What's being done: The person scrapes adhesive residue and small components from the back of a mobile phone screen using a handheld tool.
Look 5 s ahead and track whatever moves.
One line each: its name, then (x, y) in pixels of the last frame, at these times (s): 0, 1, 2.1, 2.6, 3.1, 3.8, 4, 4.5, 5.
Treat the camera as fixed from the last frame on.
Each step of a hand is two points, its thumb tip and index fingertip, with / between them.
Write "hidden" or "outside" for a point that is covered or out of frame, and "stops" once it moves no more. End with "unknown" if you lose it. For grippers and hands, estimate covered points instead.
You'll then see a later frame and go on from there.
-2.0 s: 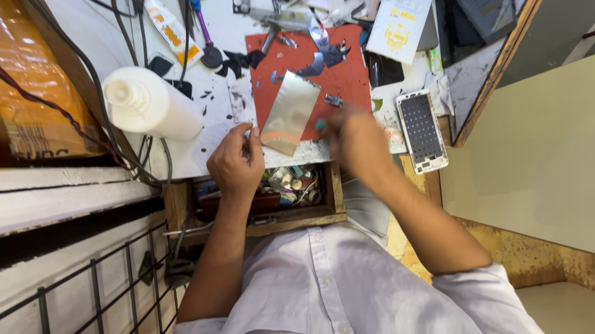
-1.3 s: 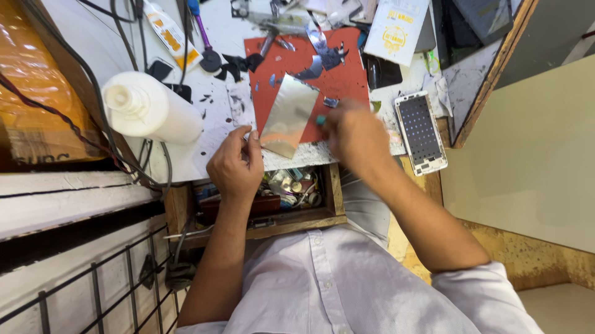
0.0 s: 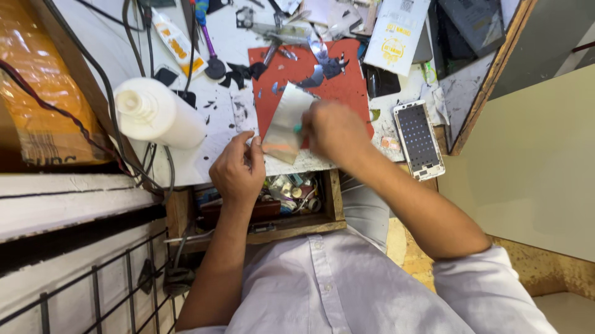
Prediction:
green-handled scraper knife: (298, 128) (311, 113) (326, 120) (316, 137) (309, 136) (346, 117) (376, 142) (379, 165) (371, 168)
left hand: (256, 138)/(251, 134) (240, 136)/(244, 132) (242, 138)/(245, 134) (244, 139)/(246, 136) (245, 140)/(247, 136) (252, 139)/(242, 136) (265, 143)/(254, 134) (312, 147)/(300, 126) (313, 146)/(300, 127)
right hand: (314, 129)/(314, 129) (318, 122)/(317, 124) (333, 135)/(332, 140) (328, 143)/(330, 144) (325, 136)/(321, 136) (352, 125)/(355, 120) (380, 150)/(384, 146) (383, 172)/(388, 169) (375, 174)/(378, 171)

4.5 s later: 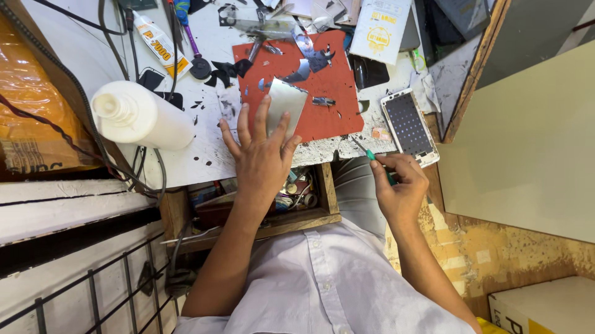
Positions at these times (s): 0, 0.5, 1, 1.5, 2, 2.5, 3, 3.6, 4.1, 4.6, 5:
green-handled scraper knife: (370, 155) (362, 159) (316, 150) (295, 142) (301, 119) (302, 103) (298, 125) (305, 143) (306, 134) (332, 118) (321, 116)
left hand: (301, 140)/(288, 119) (301, 139)/(288, 120) (229, 129)/(223, 125) (219, 130)/(220, 127) (217, 128)/(219, 128) (216, 127)/(219, 127) (216, 127)/(220, 127) (220, 128)/(222, 128) (247, 135)/(249, 119) (275, 148)/(267, 111) (262, 138)/(262, 119)
right hand: (374, 163)/(379, 159) (367, 165)/(369, 161) (330, 162)/(326, 151) (315, 148)/(307, 143) (316, 127)/(309, 127) (318, 123)/(308, 122) (315, 141)/(306, 139) (324, 152)/(316, 148) (323, 144)/(317, 140) (343, 126)/(343, 120) (329, 124)/(330, 119)

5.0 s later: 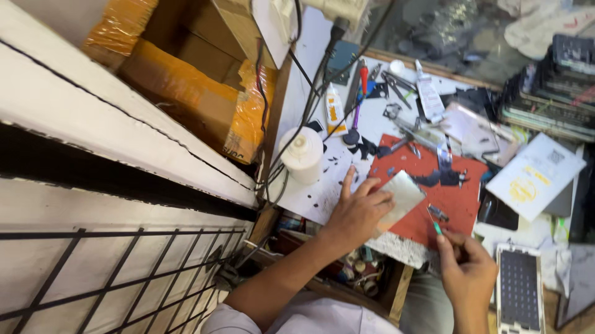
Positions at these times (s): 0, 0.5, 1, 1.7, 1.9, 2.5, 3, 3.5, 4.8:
green-handled scraper knife: (437, 228) (436, 225) (436, 227) (420, 222) (423, 217) (430, 214) (416, 223) (400, 227) (411, 208)
left hand: (382, 218)/(390, 204) (380, 211)/(384, 200) (365, 210)/(382, 192) (344, 205)/(345, 206) (348, 202)/(349, 202) (358, 200)/(350, 203) stops
right hand: (442, 239)/(445, 235) (442, 235)/(437, 235) (440, 236)/(440, 233) (427, 233)/(427, 229) (431, 227)/(431, 225) (432, 228)/(432, 223) (426, 232)/(426, 228) (417, 233)/(411, 232) (422, 213)/(423, 213)

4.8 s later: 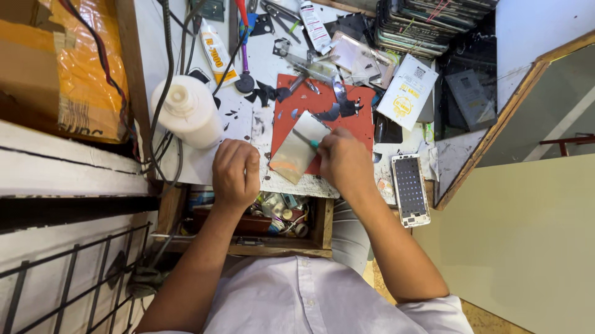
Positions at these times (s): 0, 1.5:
green-handled scraper knife: (314, 144) (332, 147)
right hand: (326, 147)/(326, 146) (340, 153)/(341, 151)

